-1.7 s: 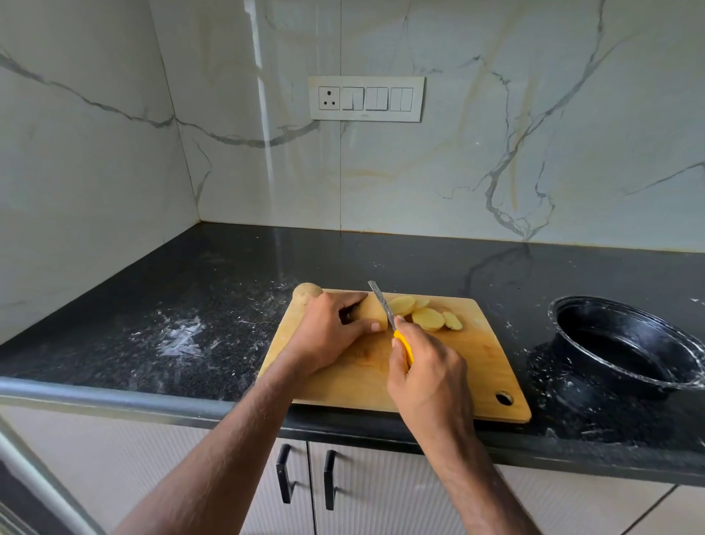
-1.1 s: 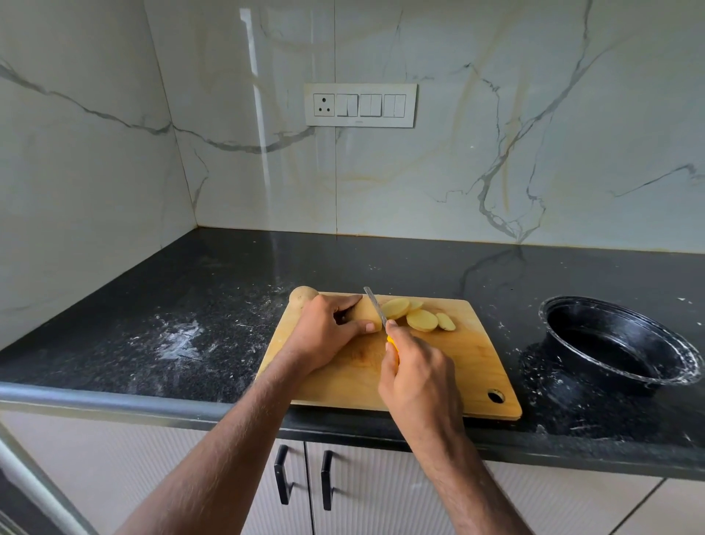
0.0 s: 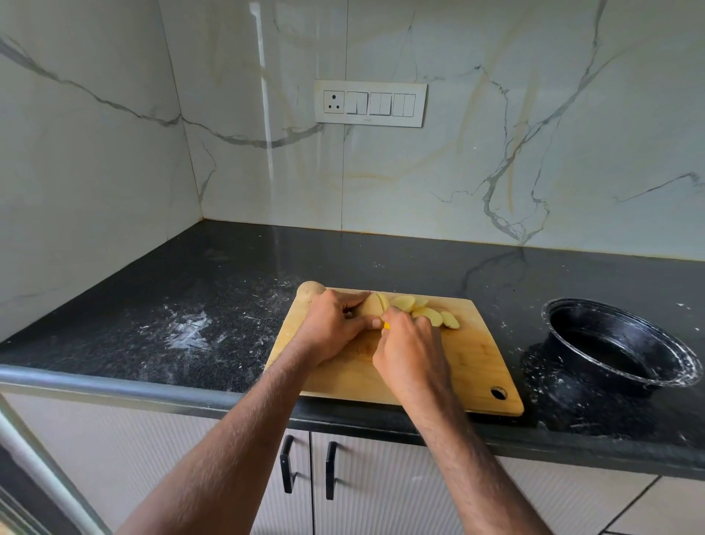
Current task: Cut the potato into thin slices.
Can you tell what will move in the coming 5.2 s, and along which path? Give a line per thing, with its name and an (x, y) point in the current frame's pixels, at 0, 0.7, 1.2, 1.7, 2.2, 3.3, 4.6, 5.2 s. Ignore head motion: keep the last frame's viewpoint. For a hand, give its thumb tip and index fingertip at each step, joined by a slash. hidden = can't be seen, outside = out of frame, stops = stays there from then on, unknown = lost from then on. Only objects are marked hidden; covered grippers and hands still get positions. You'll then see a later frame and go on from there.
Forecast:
yellow-handled knife: (384, 322) (396, 338) (404, 327) (391, 320) (390, 321) (379, 318) (400, 327) (388, 321)
left hand: (382, 321)/(372, 303) (375, 299)/(369, 292) (376, 326)/(363, 288) (380, 323)/(372, 306) (379, 319)/(371, 308) (376, 321)/(365, 293) (376, 318)/(361, 288) (376, 318)/(368, 307)
right hand: (386, 323)/(383, 308) (401, 342)/(393, 322) (408, 337)/(406, 316) (395, 335)/(393, 316) (393, 335)/(391, 313) (380, 320)/(375, 302) (402, 335)/(399, 319) (389, 340)/(388, 320)

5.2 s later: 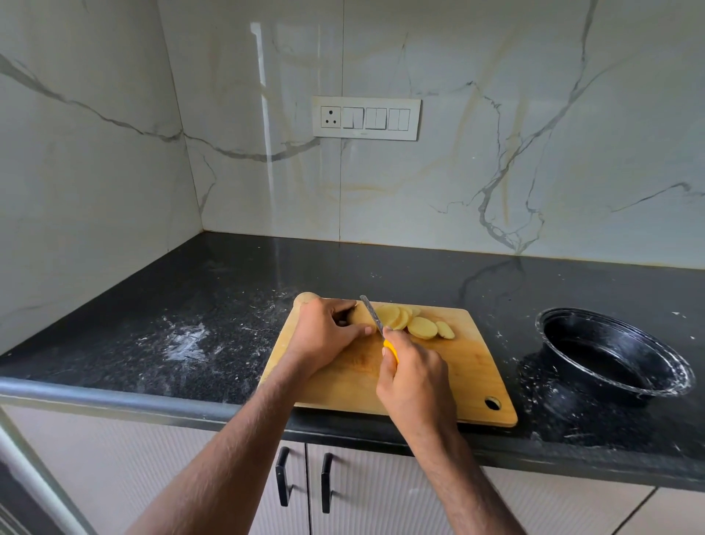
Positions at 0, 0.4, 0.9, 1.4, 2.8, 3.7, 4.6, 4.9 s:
yellow-handled knife: (382, 332) (379, 329) (383, 338) (386, 347) (367, 313) (379, 346) stops
left hand: (372, 328)/(364, 317) (366, 329)/(358, 310) (362, 326)/(356, 309) (362, 323)/(351, 301) (363, 325)/(355, 317) (365, 327)/(353, 308) (369, 326)/(357, 307) (364, 319)/(358, 314)
right hand: (384, 350)/(383, 330) (381, 338)/(376, 321) (371, 324)/(370, 315) (387, 348)/(381, 326) (376, 329)/(372, 315) (381, 349)/(375, 330) (388, 349)/(381, 331) (388, 348)/(380, 329)

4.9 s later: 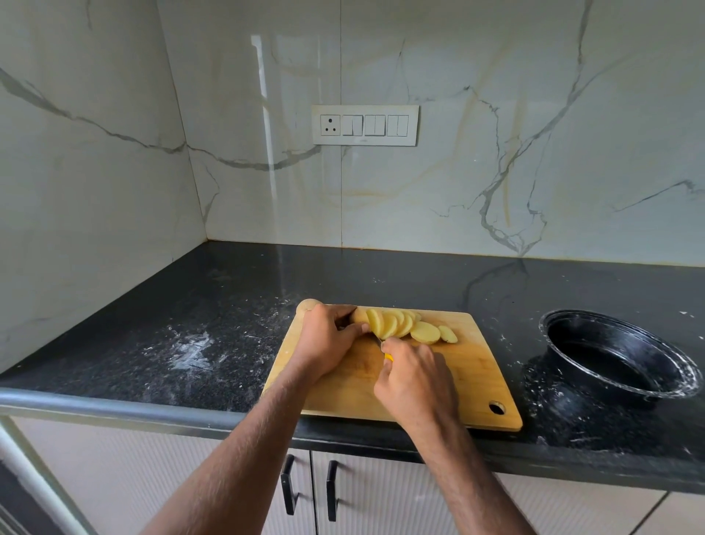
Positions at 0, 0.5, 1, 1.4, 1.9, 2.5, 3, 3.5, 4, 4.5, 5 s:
yellow-handled knife: (386, 352) (391, 343) (383, 338) (381, 339) (380, 339) (376, 333) (374, 335) (378, 343) (383, 351) (389, 346) (378, 334)
left hand: (366, 325)/(361, 320) (368, 340)/(358, 308) (371, 336)/(358, 337) (372, 332)/(361, 327) (365, 328)/(353, 311) (362, 325)/(364, 321) (362, 324)/(364, 326) (362, 324)/(358, 326) (367, 333)/(365, 321) (360, 325)/(352, 302) (368, 330)/(358, 317)
right hand: (390, 353)/(382, 334) (395, 346)/(392, 334) (386, 358)/(385, 338) (382, 359)/(382, 337) (382, 345)/(380, 323) (379, 340)/(377, 321) (375, 338)/(372, 320) (371, 343)/(367, 320) (380, 351)/(378, 335) (391, 353)/(387, 337) (378, 348)/(377, 331)

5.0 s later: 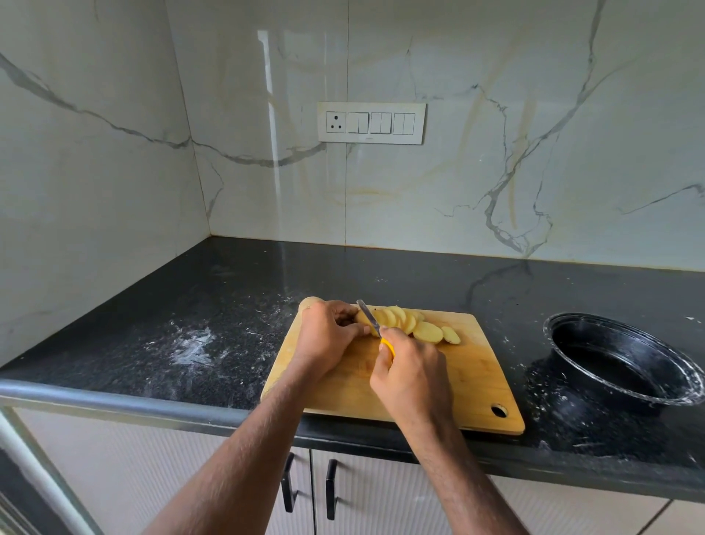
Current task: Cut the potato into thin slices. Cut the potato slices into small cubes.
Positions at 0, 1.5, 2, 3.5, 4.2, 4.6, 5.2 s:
yellow-handled knife: (380, 334) (389, 334) (379, 328) (440, 336) (431, 304) (429, 301) (456, 291)
partly sliced potato: (362, 318) (371, 320) (366, 318) (365, 320) (367, 314) (366, 311) (377, 316)
left hand: (370, 329)/(361, 316) (359, 320)/(365, 315) (357, 319)/(367, 317) (376, 324)/(365, 315) (380, 330)/(366, 308) (378, 326)/(368, 292) (386, 329)/(383, 304)
right hand: (380, 348)/(380, 331) (390, 341)/(389, 324) (381, 332)/(382, 314) (435, 349)/(438, 329) (406, 339)/(439, 335) (411, 333)/(440, 331) (431, 330)/(447, 326)

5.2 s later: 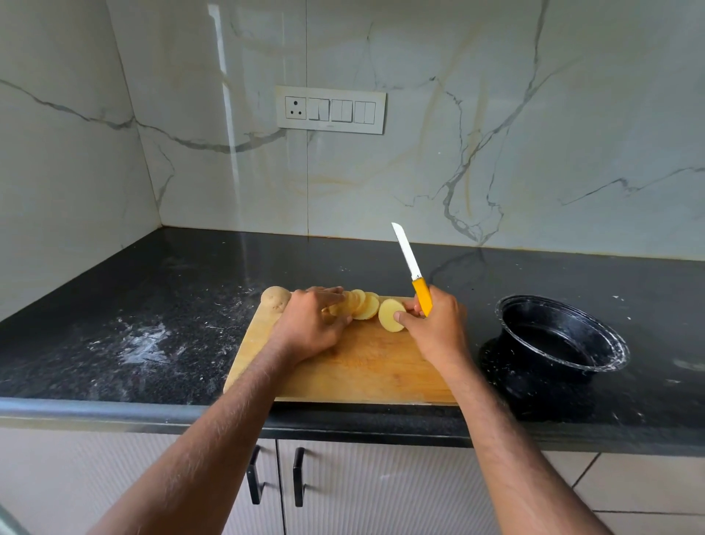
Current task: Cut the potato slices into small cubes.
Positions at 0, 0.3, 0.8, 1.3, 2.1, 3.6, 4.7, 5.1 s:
yellow-handled knife: (416, 277) (411, 272) (385, 284) (389, 278) (388, 284) (364, 308) (358, 347) (353, 345)
partly sliced potato: (342, 303) hidden hidden hidden hidden (315, 295) stops
round potato slice: (391, 315) (388, 315) (370, 325) (369, 332) (365, 339) (340, 346) (330, 341) (329, 340)
left hand: (350, 316)/(347, 292) (351, 320)/(348, 297) (356, 322)/(351, 313) (362, 324)/(352, 311) (346, 317)/(348, 312) (340, 356)/(340, 337) (340, 351)/(334, 332) (344, 348)/(333, 335)
right hand: (393, 316)/(409, 310) (395, 307)/(408, 305) (357, 325)/(388, 320) (367, 307)/(389, 315) (374, 320)/(386, 321) (368, 319)/(366, 308) (362, 364)/(359, 339) (358, 361)/(355, 335)

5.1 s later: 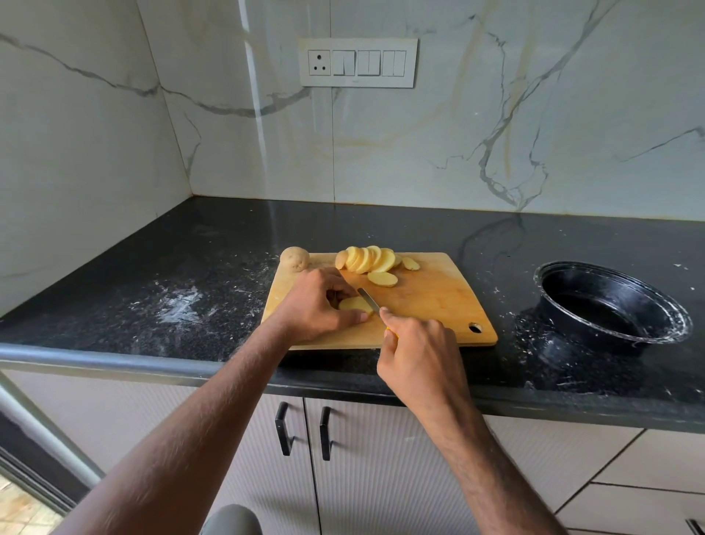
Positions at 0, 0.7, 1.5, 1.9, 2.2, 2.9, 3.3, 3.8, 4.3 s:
yellow-handled knife: (378, 310) (374, 309) (397, 323) (368, 310) (366, 305) (378, 325) (383, 324) (363, 311) (357, 303)
left hand: (369, 313)/(358, 300) (367, 312)/(358, 297) (362, 313)/(350, 297) (363, 312)/(345, 303) (362, 311)/(347, 304) (365, 312)/(352, 294) (354, 311)/(345, 299) (358, 311)/(345, 297) (356, 309)/(341, 302)
right hand: (383, 325)/(380, 300) (381, 333)/(377, 306) (403, 338)/(397, 310) (373, 330)/(373, 302) (370, 325)/(368, 303) (388, 348)/(383, 323) (387, 335)/(382, 309) (368, 330)/(368, 303) (363, 325)/(365, 313)

